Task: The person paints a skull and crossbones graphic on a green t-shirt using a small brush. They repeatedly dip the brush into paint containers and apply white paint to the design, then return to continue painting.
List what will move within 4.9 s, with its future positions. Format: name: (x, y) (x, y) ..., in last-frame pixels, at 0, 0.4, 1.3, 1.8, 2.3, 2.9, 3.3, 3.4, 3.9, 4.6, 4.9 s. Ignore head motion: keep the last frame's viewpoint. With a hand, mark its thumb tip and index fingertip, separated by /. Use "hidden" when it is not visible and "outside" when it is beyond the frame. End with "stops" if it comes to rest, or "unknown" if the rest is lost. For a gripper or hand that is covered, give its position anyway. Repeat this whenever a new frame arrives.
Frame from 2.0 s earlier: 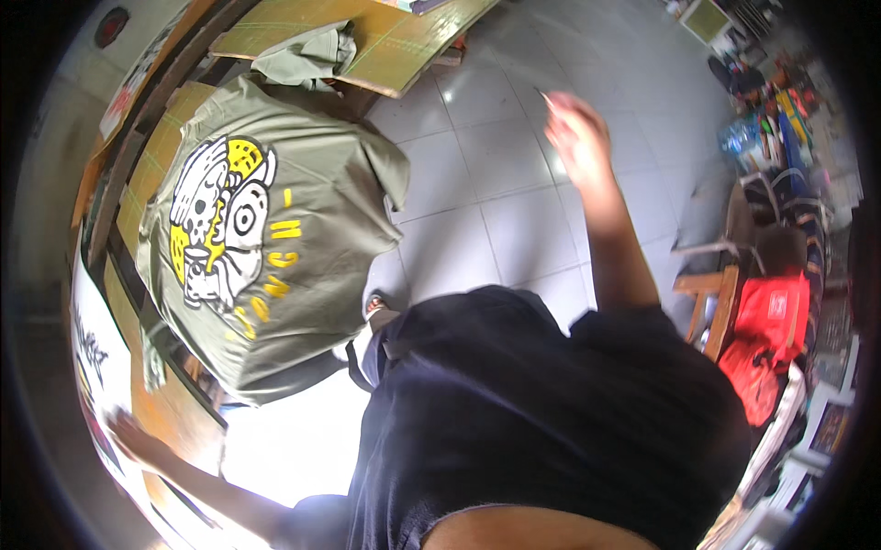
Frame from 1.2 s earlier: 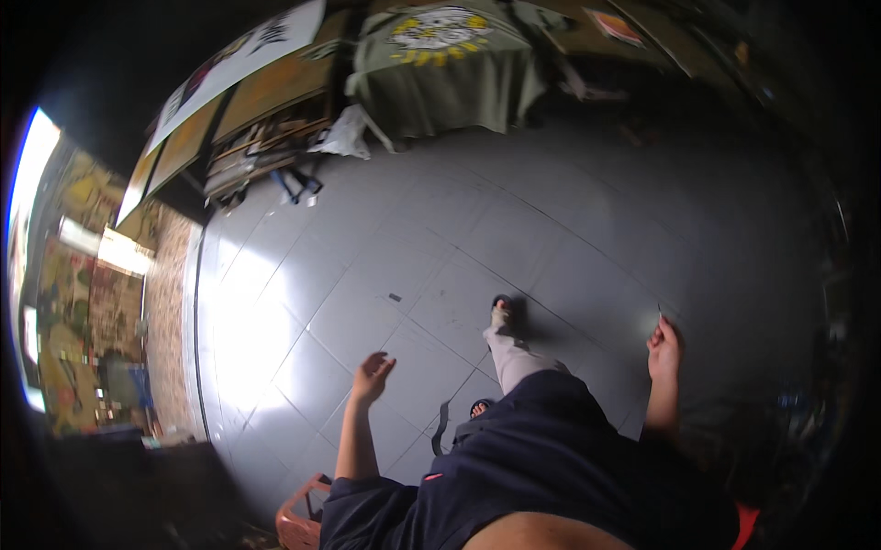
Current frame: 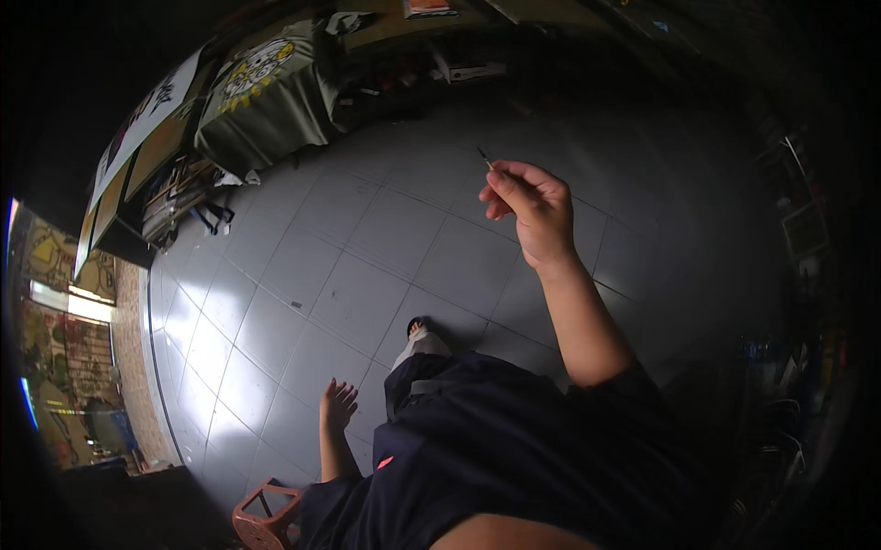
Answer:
small thin paintbrush: (489, 162) (562, 63) (766, 141) (791, 182) (806, 205) (810, 202) (818, 217) (820, 213) (815, 189) (816, 162) hidden
left hand: (332, 378)/(344, 382) (349, 315)/(352, 329) (527, 183)/(515, 186) (661, 164)/(653, 162) (715, 162)/(710, 163) (742, 166)/(737, 165) (782, 181)/(778, 180) (771, 179)/(767, 178) (758, 166)/(754, 166) (793, 158)/(791, 157) (792, 155)/(790, 155)
right hand: (494, 173)/(487, 171) (571, 69)/(561, 73) (764, 142)/(761, 137) (790, 182)/(788, 182) (804, 203)/(803, 203) (810, 202)/(809, 203) (818, 217)/(817, 219) (820, 212)/(819, 213) (816, 189)/(815, 189) (817, 163)/(817, 163) (808, 162)/(808, 162)

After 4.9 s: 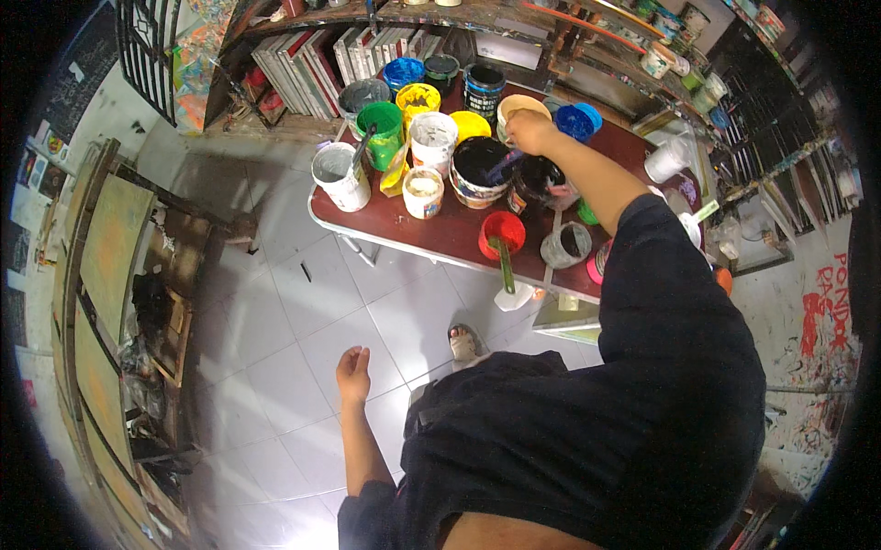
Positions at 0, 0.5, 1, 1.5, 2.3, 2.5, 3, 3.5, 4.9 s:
small thin paintbrush: hidden hidden hidden (501, 140) (224, 288) (163, 476) outside outside hidden
left hand: (366, 351)/(362, 351) (376, 366)/(375, 366) (381, 375)/(379, 376) (369, 381)/(372, 382) (397, 521)/(405, 523) (414, 544)/(423, 542) outside outside outside
right hand: (514, 136)/(515, 135) (496, 136)/(498, 137) (491, 136)/(493, 135) (505, 141)/(508, 141) (249, 290)/(250, 302) (170, 476)/(184, 485) (188, 549)/outside outside unknown

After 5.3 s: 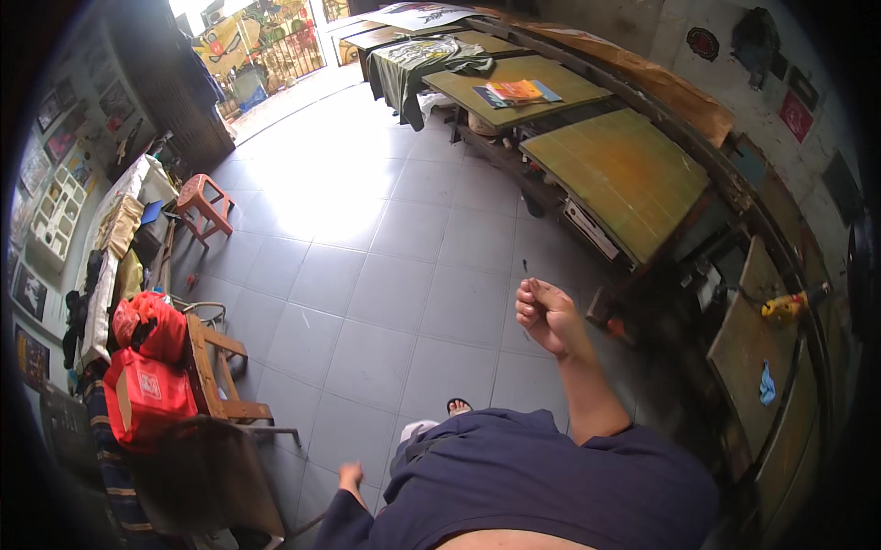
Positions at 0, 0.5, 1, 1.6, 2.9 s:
small thin paintbrush: (526, 274) (428, 147) (443, 71) (457, 51) (411, 71)
left hand: (373, 461)/(368, 465) (344, 376)/(340, 385) (338, 171)/(339, 177) (358, 83)/(359, 86) (403, 81)/(423, 66)
right hand: (546, 280)/(537, 291) (434, 149)/(429, 155) (445, 73)/(441, 76) (455, 54)/(452, 55) (407, 72)/(408, 73)

